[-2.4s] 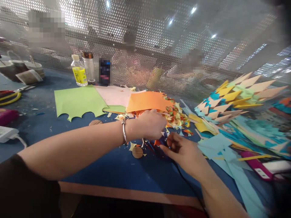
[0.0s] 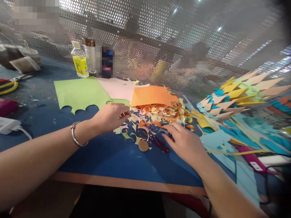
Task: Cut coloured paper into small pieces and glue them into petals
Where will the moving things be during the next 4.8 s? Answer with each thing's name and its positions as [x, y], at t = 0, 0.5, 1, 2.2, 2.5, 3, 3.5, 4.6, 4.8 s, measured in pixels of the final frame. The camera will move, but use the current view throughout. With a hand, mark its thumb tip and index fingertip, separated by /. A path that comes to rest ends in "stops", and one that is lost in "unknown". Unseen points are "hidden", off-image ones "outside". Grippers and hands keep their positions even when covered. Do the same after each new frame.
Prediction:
orange paper sheet: [153, 96] [153, 96] [153, 96] [153, 96] [153, 96] [153, 96] [157, 95] [135, 93] [133, 93]
dark red thread snips: [159, 143] [159, 143] [159, 143] [156, 139] [160, 136] [163, 134] [163, 135] [172, 125] [170, 126]
blue hot glue gun: [173, 135] [161, 133] stops
left hand: [127, 116]/[128, 117] [124, 112]/[125, 114] [115, 110]/[117, 112] [123, 113]/[123, 110] [124, 112]/[124, 112] [127, 111]/[128, 111] [144, 101]/[149, 99] [123, 93]/[125, 90] [124, 96]/[126, 93]
right hand: [166, 134]/[164, 129] [166, 114]/[165, 115] [152, 136]/[154, 138] [156, 141]/[158, 143] [158, 139]/[159, 140] [159, 135]/[161, 138] [157, 136]/[159, 138] [170, 114]/[168, 120] [163, 118]/[166, 122]

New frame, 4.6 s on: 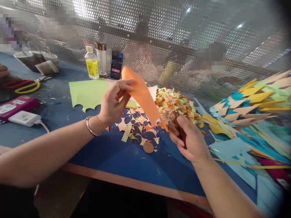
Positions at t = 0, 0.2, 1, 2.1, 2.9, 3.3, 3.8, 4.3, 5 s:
orange paper sheet: [142, 94] [140, 93] [139, 110] [134, 76] [137, 81] [138, 83] [135, 93] stops
dark red thread snips: [179, 127] [176, 128] [177, 129] [173, 123] [111, 116] [141, 117] [145, 120] [154, 113] [155, 112]
brown round template disc: hidden hidden hidden [107, 118] [107, 115] [133, 111] [137, 114] [136, 109] [140, 110]
left hand: [130, 93]/[133, 91] [131, 96]/[133, 94] [125, 92]/[124, 85] [125, 91]/[129, 90] unknown
right hand: [178, 117]/[175, 122] [170, 119]/[173, 124] [166, 124]/[173, 123] [165, 124]/[170, 122] [108, 118]/[112, 115] [135, 117]/[137, 112] [138, 120]/[139, 114] [146, 114]/[150, 116] [148, 111]/[152, 117]

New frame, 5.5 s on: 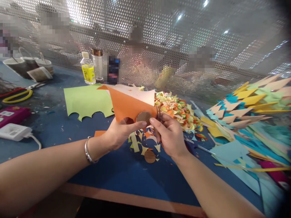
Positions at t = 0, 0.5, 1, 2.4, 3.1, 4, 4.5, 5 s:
orange paper sheet: [130, 105] [123, 99] [123, 102] [127, 102] [129, 100] [131, 100] [130, 98] [133, 94]
dark red thread snips: [159, 119] [153, 123] [150, 123] [153, 123] [152, 124] [152, 126] [152, 126] [155, 127]
brown round template disc: [144, 119] [133, 108] [138, 112] [141, 114] [140, 114] [139, 116] [137, 114] [132, 111]
left hand: [148, 122]/[148, 116] [136, 110]/[137, 108] [142, 114]/[141, 110] [145, 116]/[144, 114] [144, 116]/[141, 116] [143, 118]/[143, 119] [142, 116]/[141, 116] [137, 113]/[136, 110]
right hand: [150, 118]/[154, 124] [153, 115]/[147, 123] [152, 116]/[150, 132] [154, 114]/[153, 130] [153, 115]/[150, 130] [151, 117]/[152, 133] [151, 116]/[144, 127] [154, 116]/[146, 125]

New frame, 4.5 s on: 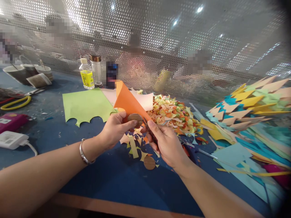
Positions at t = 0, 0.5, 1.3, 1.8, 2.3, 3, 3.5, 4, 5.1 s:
orange paper sheet: [128, 103] [130, 99] [130, 99] [134, 97] [134, 100] [136, 99] [138, 99] [139, 98] [142, 99]
brown round template disc: [135, 119] [131, 116] [133, 119] [137, 123] stops
left hand: [140, 121]/[139, 121] [135, 118]/[135, 115] [139, 120]/[137, 119] [141, 125]/[139, 124] [141, 124]/[139, 122] [142, 124]/[142, 124] [143, 126]/[139, 121] [143, 126]/[143, 125] [142, 128]/[145, 127]
right hand: [149, 121]/[143, 132] [152, 121]/[144, 130] [149, 122]/[145, 133] [149, 122]/[153, 138] [150, 122]/[149, 136] [151, 122]/[148, 135] [151, 123]/[149, 136] [152, 123]/[154, 138] [152, 124]/[153, 138]

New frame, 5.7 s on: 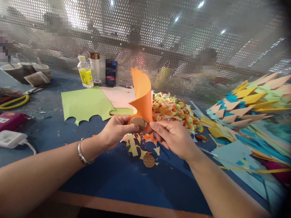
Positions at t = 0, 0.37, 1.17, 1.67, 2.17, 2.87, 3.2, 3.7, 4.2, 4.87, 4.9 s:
orange paper sheet: [142, 96] [144, 96] [146, 97] [145, 98] [145, 99] [141, 101] [141, 104] [141, 102] stops
brown round template disc: [138, 124] [138, 125] [139, 128] [138, 127] [139, 128] [139, 130] [139, 130] stops
left hand: [142, 129]/[143, 129] [142, 130]/[142, 132] [144, 133]/[146, 133] [142, 133]/[146, 133] [144, 134]/[146, 135] [141, 136]/[140, 138] [140, 138]/[137, 138] [139, 138]/[137, 140] stops
right hand: [151, 123]/[151, 136] [151, 124]/[151, 137] [151, 127]/[154, 139] [152, 128]/[152, 138] [150, 128]/[161, 142] [151, 129]/[161, 142] [150, 130]/[158, 141] [151, 130]/[160, 142] stops

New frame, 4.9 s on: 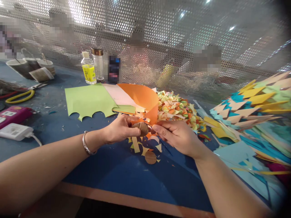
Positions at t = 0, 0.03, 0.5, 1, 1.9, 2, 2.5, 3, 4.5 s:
orange paper sheet: [145, 99] [145, 99] hidden hidden [142, 94] [140, 95] [135, 100] [136, 107] [135, 112]
dark red thread snips: [151, 127] [151, 127] [151, 128] [152, 127] [157, 124] [156, 123] [158, 122] [154, 122] [159, 124]
brown round template disc: [142, 129] [142, 129] hidden hidden [139, 119] [141, 123] [143, 122] [137, 115] [142, 124]
right hand: [154, 128]/[164, 140] [154, 128]/[163, 140] [153, 129]/[162, 140] [152, 129]/[158, 138] [150, 129]/[156, 133] [149, 128]/[153, 131] [150, 125]/[151, 126] [149, 126]/[150, 131] [153, 127]/[153, 135]

